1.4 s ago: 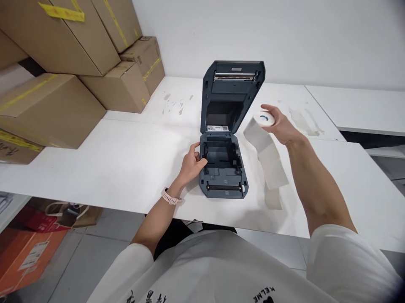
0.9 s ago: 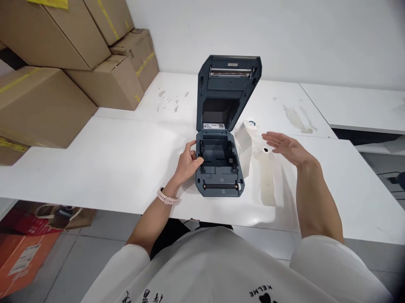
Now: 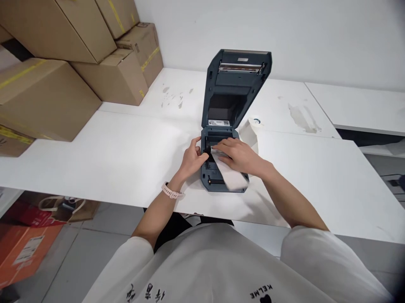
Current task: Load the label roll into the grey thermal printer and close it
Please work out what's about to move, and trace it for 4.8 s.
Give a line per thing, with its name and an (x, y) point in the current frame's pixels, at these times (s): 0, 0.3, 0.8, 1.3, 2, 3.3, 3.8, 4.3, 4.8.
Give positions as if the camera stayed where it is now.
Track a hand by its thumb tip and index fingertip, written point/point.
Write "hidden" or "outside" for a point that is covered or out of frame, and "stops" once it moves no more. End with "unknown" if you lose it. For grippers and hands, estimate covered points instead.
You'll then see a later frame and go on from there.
grey thermal printer with hinged lid: (227, 126) (227, 126) (227, 126) (227, 126) (227, 126) hidden (226, 158) stops
left hand: (205, 155)/(203, 138) (206, 155)/(203, 138) (210, 153)/(203, 138) (213, 153)/(203, 138) (214, 152)/(204, 138) (201, 139)/(203, 139) (204, 148)/(196, 133) (214, 174)/(200, 156) (228, 197)/(227, 211)
right hand: (221, 157)/(213, 151) (218, 202)/(215, 178) (226, 190)/(218, 182) (223, 196)/(219, 186) (223, 197)/(219, 185) unknown

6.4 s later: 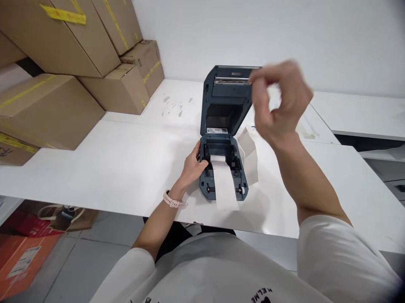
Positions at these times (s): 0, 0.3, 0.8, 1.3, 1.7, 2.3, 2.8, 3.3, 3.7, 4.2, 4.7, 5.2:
large white label roll: (251, 134) (251, 134) (251, 134) (251, 134) (251, 130) (242, 147) (219, 155) stops
small white label roll: (218, 159) (218, 158) (289, 170) (270, 157) stops
left hand: (208, 161)/(202, 139) (207, 161)/(201, 139) (207, 162)/(201, 139) (207, 162)/(199, 139) (208, 162)/(194, 137) (206, 162)/(193, 138) (208, 162)/(194, 138) (207, 162)/(193, 137) (208, 161)/(196, 137) (206, 163)/(202, 139) (211, 159)/(203, 139) (192, 144)/(197, 141)
right hand: (253, 85)/(242, 83) (218, 159)/(216, 161) (285, 175)/(276, 166) (271, 149)/(270, 136) (250, 134)/(249, 121) (241, 156)/(233, 112) (220, 164)/(200, 137) (211, 166)/(198, 143) (220, 188)/(207, 170) (212, 203)/(207, 178) (218, 200)/(211, 178) (307, 60)/(254, 72)

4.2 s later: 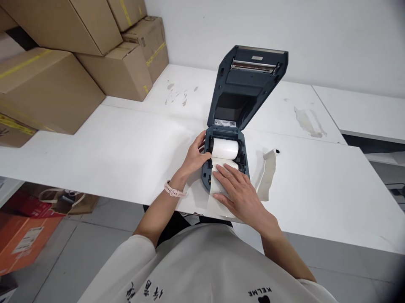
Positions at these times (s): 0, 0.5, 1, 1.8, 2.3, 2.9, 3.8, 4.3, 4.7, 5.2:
grey thermal printer with hinged lid: (233, 124) (233, 124) (234, 128) (228, 158) (227, 156) (228, 157) (229, 157) (230, 157) (234, 149) (235, 125)
left hand: (210, 155)/(208, 129) (216, 151)/(209, 130) (198, 134)/(202, 131) (217, 164)/(209, 149) (208, 185)/(202, 184) (207, 183)/(202, 199) (205, 143)/(208, 136) unknown
right hand: (215, 195)/(212, 169) (222, 192)/(216, 170) (343, 41)/(275, 55) (241, 172)/(247, 156) (242, 171)/(253, 155) (234, 165)/(254, 140) (251, 178)/(256, 159) (257, 180)/(256, 159) (280, 158)/(300, 120) (278, 49)/(301, 16)

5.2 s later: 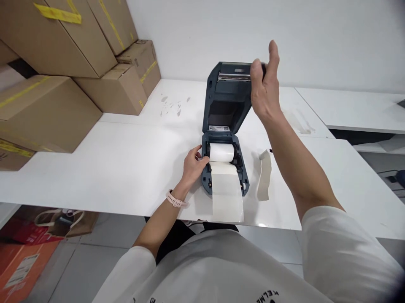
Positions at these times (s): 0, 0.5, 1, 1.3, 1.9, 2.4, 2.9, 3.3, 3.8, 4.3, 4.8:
large white label roll: (221, 152) (221, 154) (283, 126) (259, 138) (255, 140) stops
small white label roll: (268, 152) (268, 152) (269, 153) (269, 153) (270, 153) (273, 144) (217, 157) stops
right hand: (255, 66)/(270, 38) (218, 162)/(209, 138) (270, 140)/(289, 93) (251, 140)/(260, 115) (273, 158)/(270, 143) (266, 156)/(256, 143) (218, 158)/(213, 153) (227, 187)/(219, 179) (216, 201)/(218, 182) (225, 194)/(218, 185) (222, 196)/(219, 183)

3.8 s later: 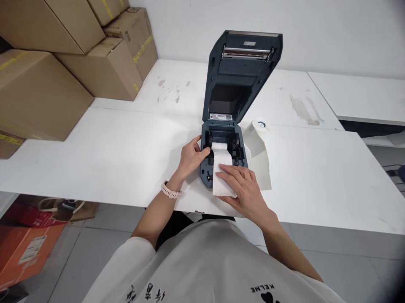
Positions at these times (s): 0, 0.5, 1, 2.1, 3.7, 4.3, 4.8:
grey thermal printer with hinged lid: (228, 116) (228, 116) (228, 116) (228, 116) (228, 161) (228, 158) (227, 155)
right hand: (215, 194)/(217, 174) (224, 187)/(217, 178) (221, 189)/(218, 176) (223, 189)/(220, 177) (239, 167)/(249, 144) (239, 168)/(248, 147) (230, 160)/(249, 131)

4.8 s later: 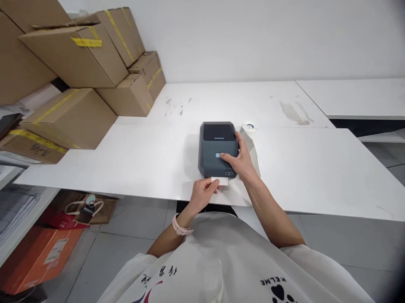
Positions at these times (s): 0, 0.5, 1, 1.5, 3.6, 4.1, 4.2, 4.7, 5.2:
grey thermal printer with hinged lid: (218, 150) (219, 143) (219, 126) stops
large white label roll: (248, 130) (248, 130) (248, 130) (248, 130) (235, 128) (216, 144) stops
small white label roll: hidden (215, 147) (215, 147) (215, 145) hidden (262, 146) stops
left hand: (220, 180)/(218, 192) (190, 153)/(192, 148) (202, 144)/(204, 138) (206, 150)/(201, 132) (202, 149)/(198, 131) (203, 150)/(199, 131) (203, 149)/(200, 131) (202, 149)/(201, 132) (203, 147)/(201, 134)
right hand: (220, 152)/(235, 131) (240, 153)/(251, 129) (238, 85)/(240, 75) (217, 140)/(211, 141) (237, 139)/(229, 126) (214, 152)/(210, 141) (212, 148)/(208, 137) (213, 173)/(211, 165) (211, 173)/(210, 164)

